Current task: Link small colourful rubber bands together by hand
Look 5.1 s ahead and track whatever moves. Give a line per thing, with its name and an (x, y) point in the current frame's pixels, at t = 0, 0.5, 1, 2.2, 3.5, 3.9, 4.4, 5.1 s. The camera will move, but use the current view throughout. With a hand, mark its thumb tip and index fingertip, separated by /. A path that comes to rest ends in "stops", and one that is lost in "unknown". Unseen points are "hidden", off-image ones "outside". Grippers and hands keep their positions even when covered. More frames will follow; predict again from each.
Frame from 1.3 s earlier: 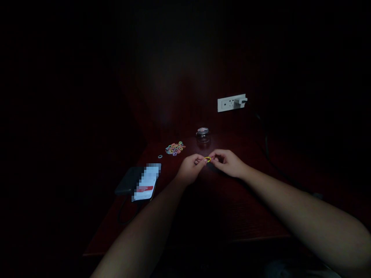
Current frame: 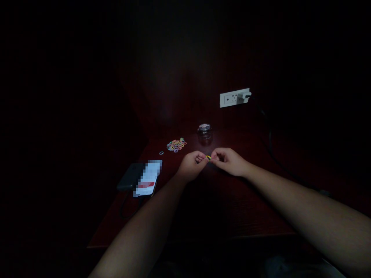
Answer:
right hand: (210, 162)/(213, 163) (211, 158)/(213, 160) (212, 157)/(212, 159) (211, 157)/(213, 156) (212, 157)/(213, 157) (213, 155)/(215, 156) (217, 151)/(220, 150) (211, 160)/(213, 159)

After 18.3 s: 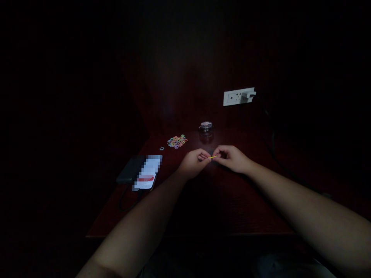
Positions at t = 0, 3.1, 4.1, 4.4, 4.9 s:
left hand: (211, 160)/(210, 159) (204, 161)/(206, 159) (210, 158)/(210, 155) (210, 157)/(210, 156) (212, 159)/(211, 157)

